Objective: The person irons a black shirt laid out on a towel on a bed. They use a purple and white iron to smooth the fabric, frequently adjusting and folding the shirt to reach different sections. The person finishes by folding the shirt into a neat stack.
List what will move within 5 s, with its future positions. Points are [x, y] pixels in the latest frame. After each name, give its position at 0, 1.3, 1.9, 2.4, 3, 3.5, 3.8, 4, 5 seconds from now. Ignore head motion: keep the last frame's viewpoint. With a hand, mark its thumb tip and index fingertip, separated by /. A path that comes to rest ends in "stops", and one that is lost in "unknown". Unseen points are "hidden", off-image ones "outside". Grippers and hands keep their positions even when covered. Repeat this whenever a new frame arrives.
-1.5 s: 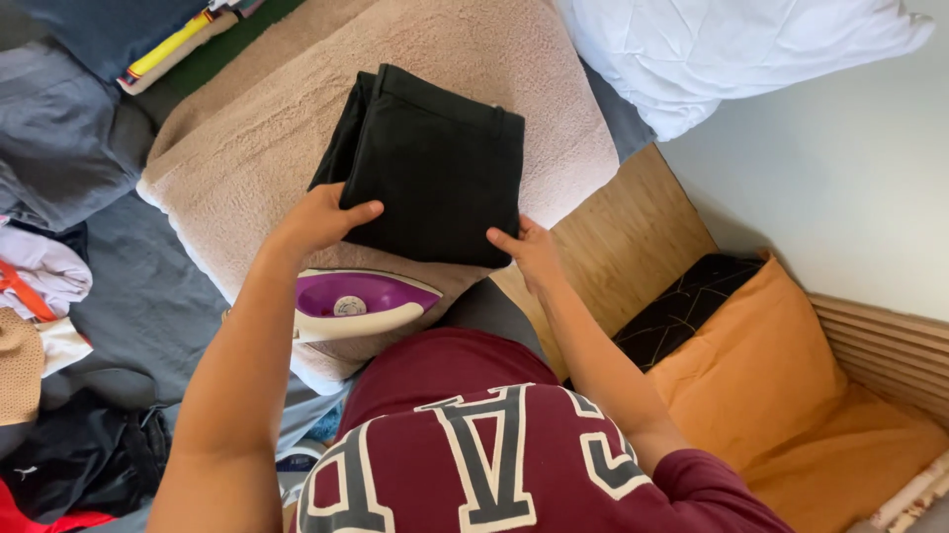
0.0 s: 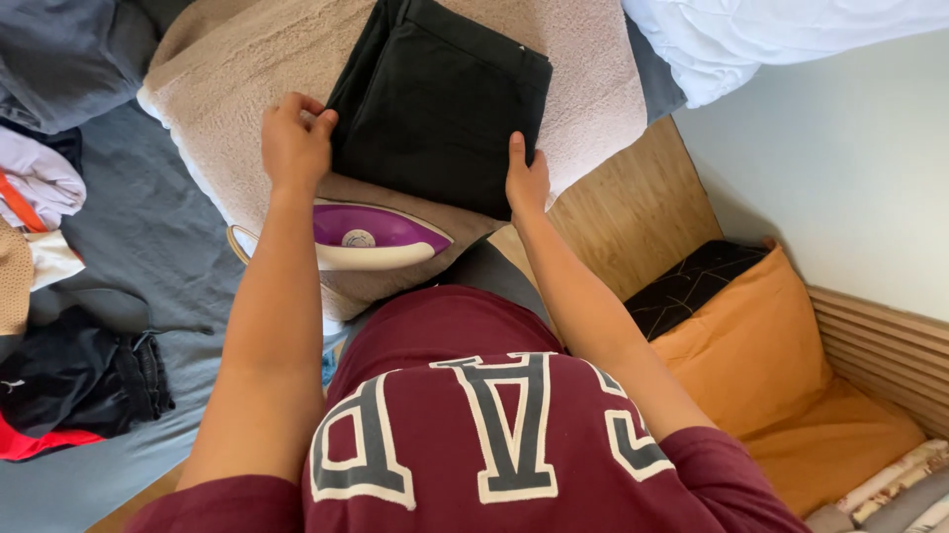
folded black garment: [437, 107] [418, 76] [419, 55] [406, 43] [404, 78] [372, 70] [367, 79] [369, 71] [397, 88]
purple and white iron: [363, 240] [363, 240] [378, 209] [365, 119] [313, 127] [274, 169] [262, 177] [290, 187] [259, 66]
left hand: [329, 117]/[319, 115] [317, 96]/[286, 73] [393, 218]/[373, 191] [411, 115]/[397, 69] [344, 111]/[320, 72] [282, 142]/[250, 130] [277, 148]/[238, 146] [290, 159]/[266, 178] [268, 27]/[219, 21]
right hand: [520, 136]/[518, 154] [519, 80]/[532, 83] [508, 85]/[526, 44] [500, 79]/[517, 23] [484, 123]/[485, 38] [486, 115]/[483, 33] [421, 55]/[452, 39] [437, 50]/[451, 33] [441, 51]/[450, 49]

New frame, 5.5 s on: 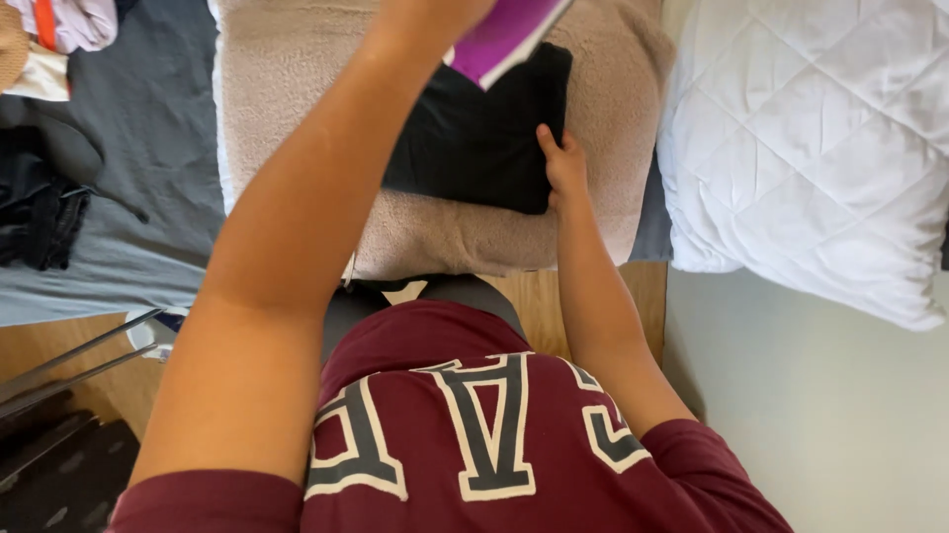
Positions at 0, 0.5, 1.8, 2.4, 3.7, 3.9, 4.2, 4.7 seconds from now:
folded black garment: [477, 130] [476, 130] [493, 105] [496, 88] [501, 92] [510, 79] outside outside
purple and white iron: hidden hidden [381, 106] [443, 117] [336, 118] stops
right hand: [543, 125]/[554, 129] [564, 133]/[549, 143] [574, 138]/[565, 153] [564, 187]/[565, 162] [565, 154]/[564, 135] [584, 117]/[579, 96] outside outside

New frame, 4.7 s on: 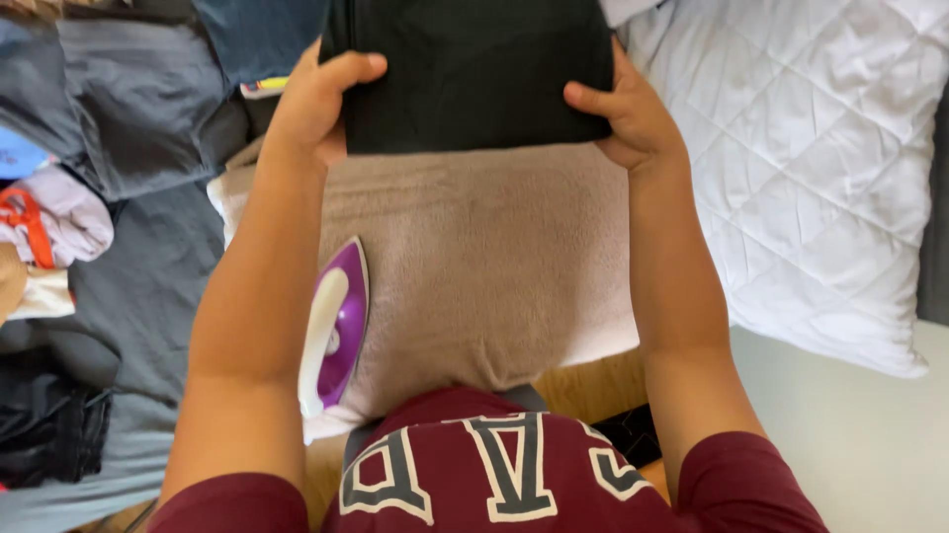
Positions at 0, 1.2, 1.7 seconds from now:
folded black garment: [474, 67] outside outside
left hand: [368, 71]/[377, 41] [244, 44]/outside [169, 154]/[146, 144]
right hand: [569, 97]/[574, 22] [477, 52]/[495, 7] [361, 157]/[344, 132]

